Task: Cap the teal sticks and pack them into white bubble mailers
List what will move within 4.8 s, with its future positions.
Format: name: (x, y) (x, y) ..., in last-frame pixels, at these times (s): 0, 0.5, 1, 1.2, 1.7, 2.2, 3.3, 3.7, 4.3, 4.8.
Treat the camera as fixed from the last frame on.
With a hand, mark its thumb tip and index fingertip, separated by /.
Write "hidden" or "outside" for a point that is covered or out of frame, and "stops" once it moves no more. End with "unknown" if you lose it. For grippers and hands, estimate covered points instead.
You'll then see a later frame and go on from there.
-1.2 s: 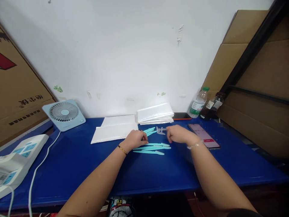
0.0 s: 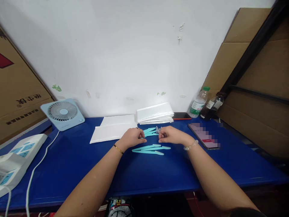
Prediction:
teal stick: (149, 152) (149, 152) (149, 152) (149, 152) (150, 152) (152, 140) hidden hidden hidden hidden
teal stick: (155, 148) (155, 148) (154, 147) (153, 140) hidden hidden hidden hidden hidden hidden
teal stick: hidden hidden hidden hidden hidden hidden (148, 129) (148, 130) (149, 151) (149, 151)
left hand: (146, 141)/(143, 139) (143, 137)/(142, 138) (149, 149)/(147, 147) (147, 143)/(145, 143) (150, 153)/(147, 148) (147, 141)/(143, 141) (141, 130)/(142, 133) (143, 133)/(144, 136) (147, 143)/(147, 141) (145, 141)/(144, 144)
right hand: (159, 141)/(160, 140) (162, 133)/(162, 134) (167, 148)/(166, 147) (163, 141)/(164, 141) (164, 136)/(164, 137) (161, 140)/(162, 141) (157, 129)/(155, 130) (155, 132)/(153, 133) (163, 138)/(163, 137) (168, 138)/(165, 137)

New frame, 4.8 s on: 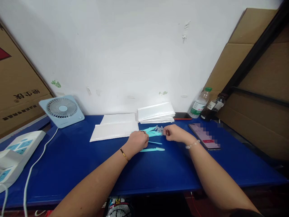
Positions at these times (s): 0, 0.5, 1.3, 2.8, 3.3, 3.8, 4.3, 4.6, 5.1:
right hand: (169, 138)/(166, 137) (166, 139)/(166, 139) (162, 138)/(161, 139) (166, 135)/(166, 137) (165, 135)/(164, 137) (161, 139)/(161, 141) (165, 133)/(164, 135) (166, 135)/(166, 137) (163, 136)/(163, 138)

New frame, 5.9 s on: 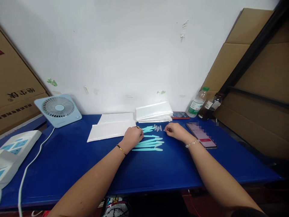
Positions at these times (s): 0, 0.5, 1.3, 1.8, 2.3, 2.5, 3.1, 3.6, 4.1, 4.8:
right hand: (167, 132)/(166, 132) (161, 135)/(160, 135) (159, 136)/(158, 137) (165, 129)/(160, 128) (166, 132)/(165, 134) (165, 132)/(165, 133) (162, 133)/(161, 135) (163, 134)/(162, 136) (162, 130)/(158, 131) (162, 133)/(161, 133)

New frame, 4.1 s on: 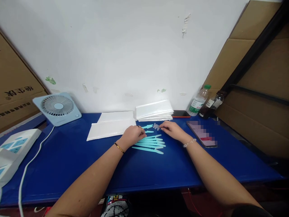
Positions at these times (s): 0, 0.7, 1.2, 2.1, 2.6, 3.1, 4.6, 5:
left hand: (145, 135)/(143, 137) (142, 134)/(141, 135) (143, 134)/(143, 136) (139, 129)/(140, 129) (142, 131)/(141, 133) (143, 130)/(143, 133) (140, 130)/(139, 131) (142, 130)/(141, 132)
right hand: (162, 129)/(158, 129) (162, 132)/(161, 131) (158, 133)/(158, 132) (160, 130)/(158, 130) (162, 132)/(162, 133) (159, 133)/(158, 133) (158, 129)/(157, 131) (156, 130)/(154, 132)

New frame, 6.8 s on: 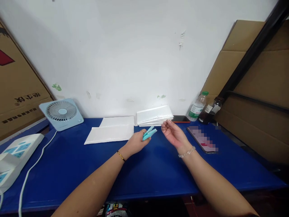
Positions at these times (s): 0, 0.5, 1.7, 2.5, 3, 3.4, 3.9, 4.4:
white bubble mailer: (110, 134) (110, 134) (129, 129) (138, 142) (138, 140) (136, 142) (138, 135) (131, 144)
bunch of teal sticks: (147, 135) (161, 135) (177, 98) (161, 98) (163, 101) (148, 112) hidden hidden
left hand: (149, 138)/(146, 138) (160, 147)/(161, 131) (131, 129)/(139, 102) (143, 142)/(154, 123) (142, 144)/(153, 128) (140, 140)/(153, 124) (139, 134)/(148, 122) (141, 124)/(149, 126)
right hand: (168, 120)/(167, 123) (156, 128)/(152, 130) (174, 79)/(167, 99) (155, 82)/(153, 99) (154, 89)/(156, 102) (137, 125)/(137, 123) (144, 111)/(143, 103) (151, 116)/(150, 115)

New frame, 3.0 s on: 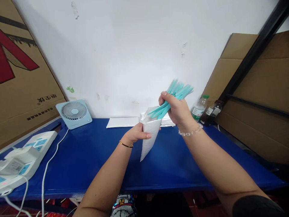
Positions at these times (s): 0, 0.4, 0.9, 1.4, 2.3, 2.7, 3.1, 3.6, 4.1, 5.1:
white bubble mailer: (150, 133) (148, 135) (149, 130) (141, 138) (156, 112) (150, 112) (128, 112) (122, 115) stops
white bubble mailer: (123, 122) (123, 122) (123, 122) (123, 122) (124, 126) (122, 146) (120, 148) (121, 149) (131, 133) (138, 150)
stack of white bubble mailers: (167, 121) (167, 121) (167, 121) (167, 121) (158, 117) (152, 117) (130, 116) (125, 117) stops
bunch of teal sticks: (170, 102) (156, 112) hidden hidden hidden hidden hidden hidden hidden hidden
left hand: (152, 138)/(160, 126) (150, 135)/(159, 122) (148, 130)/(155, 121) (149, 122)/(155, 125) (125, 132)/(122, 124) (114, 156)/(118, 145) (117, 135)/(113, 122) (103, 165)/(114, 136) (120, 140)/(121, 135) (127, 168)/(130, 148)
right hand: (163, 92)/(163, 103) (147, 122)/(147, 120) (153, 110)/(152, 104) (158, 115)/(157, 115) (171, 114)/(172, 114) (163, 116)/(164, 115) (140, 118)/(142, 116) (149, 129)/(150, 124) (153, 135)/(152, 136) (170, 138)/(164, 143)

